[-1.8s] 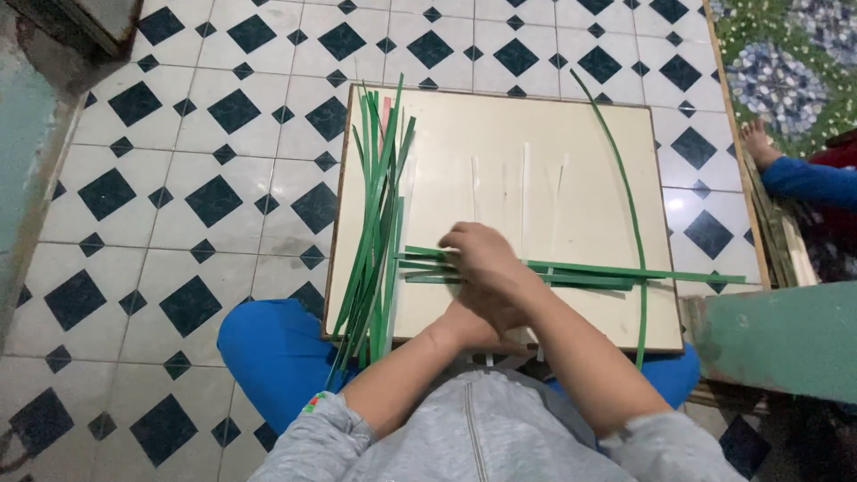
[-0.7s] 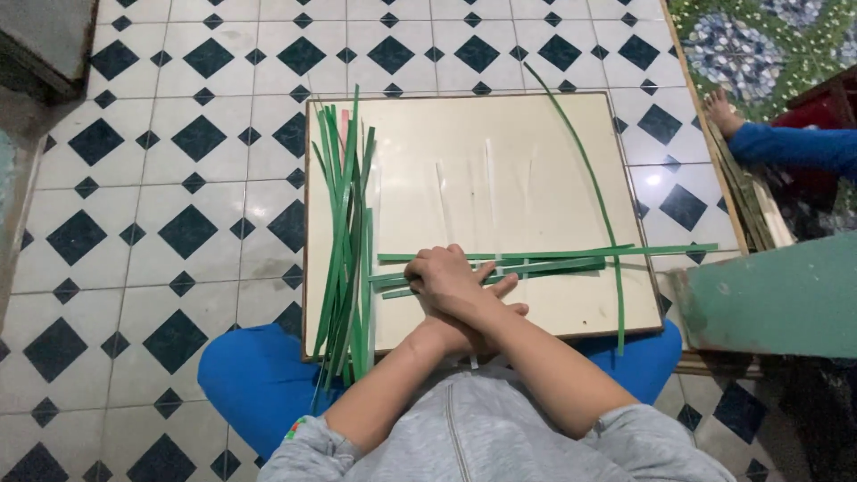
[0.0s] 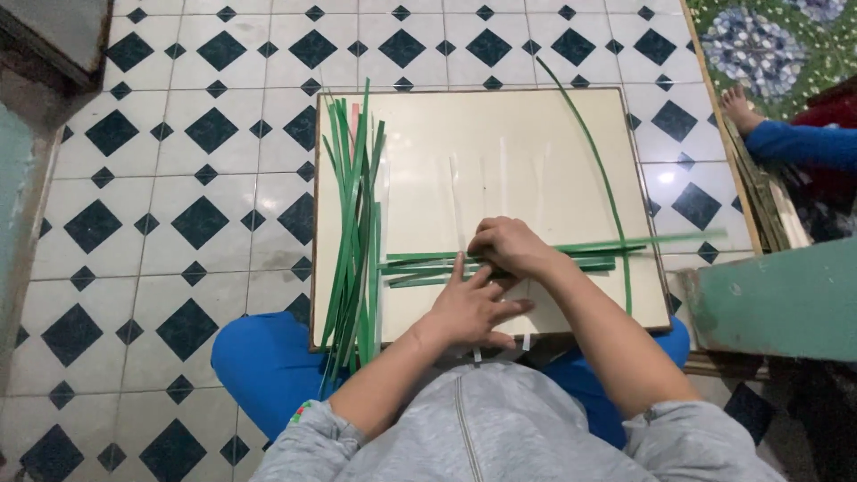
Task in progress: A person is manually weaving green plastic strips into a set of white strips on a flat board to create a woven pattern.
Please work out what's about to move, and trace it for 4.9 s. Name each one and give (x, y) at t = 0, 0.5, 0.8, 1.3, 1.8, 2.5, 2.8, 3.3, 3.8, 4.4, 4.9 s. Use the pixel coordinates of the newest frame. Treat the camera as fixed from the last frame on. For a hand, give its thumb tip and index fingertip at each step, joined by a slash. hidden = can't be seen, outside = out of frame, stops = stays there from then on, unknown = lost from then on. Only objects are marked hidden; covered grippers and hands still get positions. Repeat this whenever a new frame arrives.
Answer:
woven green and white strips: (498, 264) (505, 263) (505, 264) (517, 259) (501, 262) stops
left hand: (519, 345)/(533, 304) (522, 346)/(535, 305) (525, 345)/(537, 304) (527, 342)/(538, 302) (526, 344)/(535, 303) (522, 347)/(535, 304) (522, 348)/(536, 303) (523, 347)/(536, 304) (520, 348)/(535, 305) (519, 346)/(530, 277) (521, 345)/(534, 302)
right hand: (482, 252)/(473, 252) (564, 266)/(554, 242) (552, 269)/(553, 257) (542, 287)/(556, 257) (562, 254)/(560, 242) (554, 243)/(547, 241) (569, 272)/(564, 259) (565, 274)/(562, 259) (559, 269)/(557, 262) (487, 311)/(504, 266) (502, 263)/(499, 248)

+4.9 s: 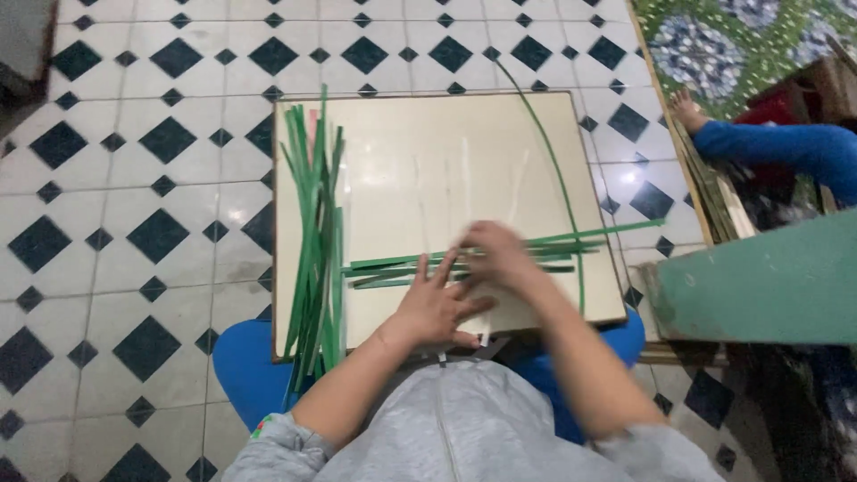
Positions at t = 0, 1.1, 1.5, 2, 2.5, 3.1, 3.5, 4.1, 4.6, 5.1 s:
green plastic strip: hidden hidden hidden hidden (426, 142) (636, 212) (621, 208) (582, 201) (599, 183) (539, 220)
right hand: (459, 264)/(456, 249) (481, 236)/(479, 226) (378, 239)/(370, 234) (313, 269)/(327, 267) (380, 157)/(376, 154) (574, 216)/(574, 217) (563, 192)/(559, 188) (543, 201)/(538, 194) (529, 179)/(531, 198) (497, 228)/(493, 221)

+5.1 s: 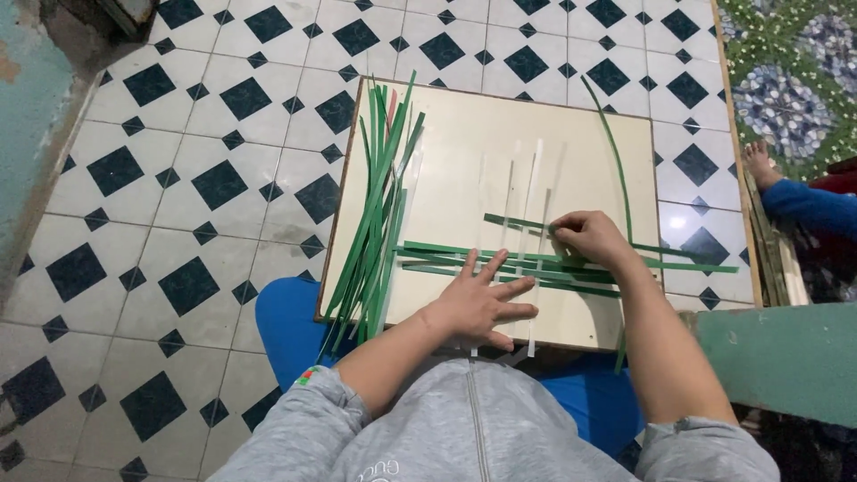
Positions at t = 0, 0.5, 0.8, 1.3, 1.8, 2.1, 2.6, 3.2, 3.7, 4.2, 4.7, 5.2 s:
green plastic strip: (599, 238) (599, 233) (585, 241) (585, 241) (570, 234) (567, 230) (551, 233) (535, 246) (530, 251) stops
right hand: (554, 237)/(550, 230) (553, 227)/(551, 221) (545, 245)/(539, 239) (475, 230)/(475, 228) (468, 227)/(465, 224) (462, 221)/(458, 214) (472, 237)/(473, 232) (521, 243)/(520, 241) (522, 250)/(517, 245) (555, 260)/(563, 239) (533, 314)/(552, 241) (547, 312)/(550, 232)

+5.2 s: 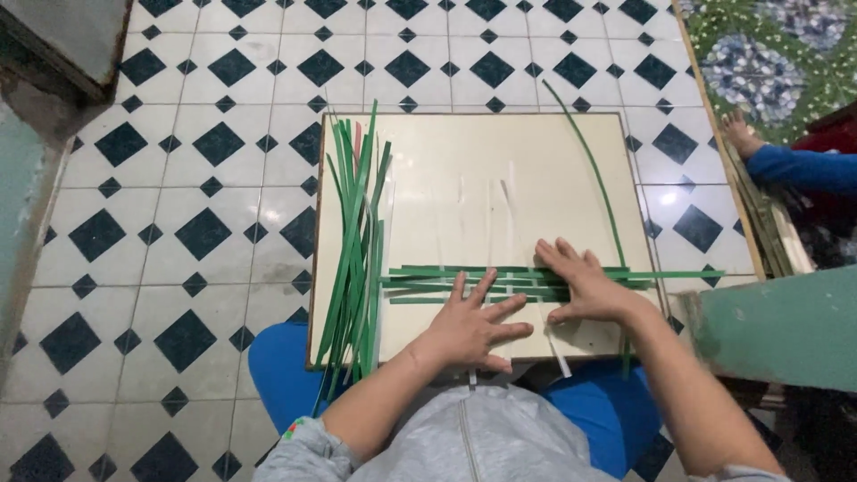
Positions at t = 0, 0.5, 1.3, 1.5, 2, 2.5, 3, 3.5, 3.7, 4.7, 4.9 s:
left hand: (514, 370)/(534, 326) (511, 352)/(528, 317) (522, 359)/(533, 317) (519, 364)/(532, 319) (456, 321)/(445, 244) (445, 332)/(451, 261) (446, 332)/(454, 254) (463, 310)/(487, 281) (477, 314)/(502, 289) (499, 343)/(516, 293) (510, 354)/(524, 307)
right hand: (542, 328)/(534, 246) (535, 332)/(523, 254) (529, 330)/(522, 255) stops

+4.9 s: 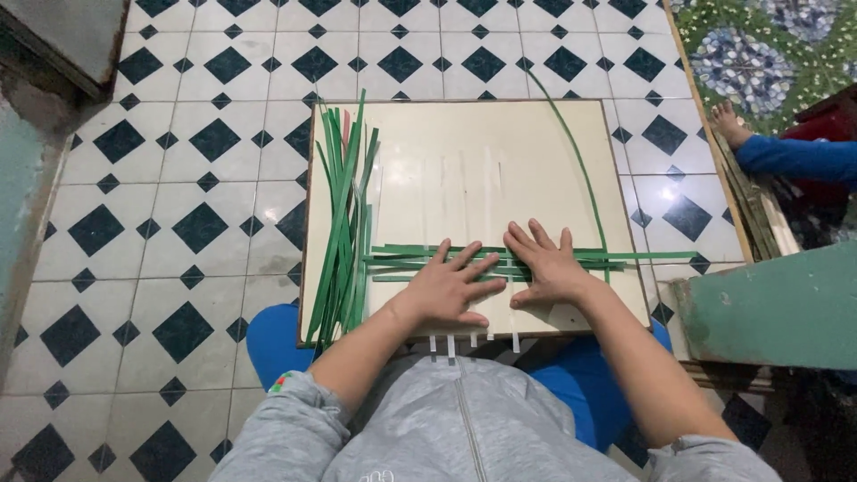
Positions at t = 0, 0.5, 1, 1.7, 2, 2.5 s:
left hand: (492, 325)/(507, 282) (493, 328)/(512, 290) (492, 323)/(516, 298) stops
right hand: (509, 308)/(502, 234) (509, 307)/(502, 235) (508, 304)/(502, 234) (512, 292)/(502, 229) (515, 285)/(511, 236) (520, 299)/(511, 237)

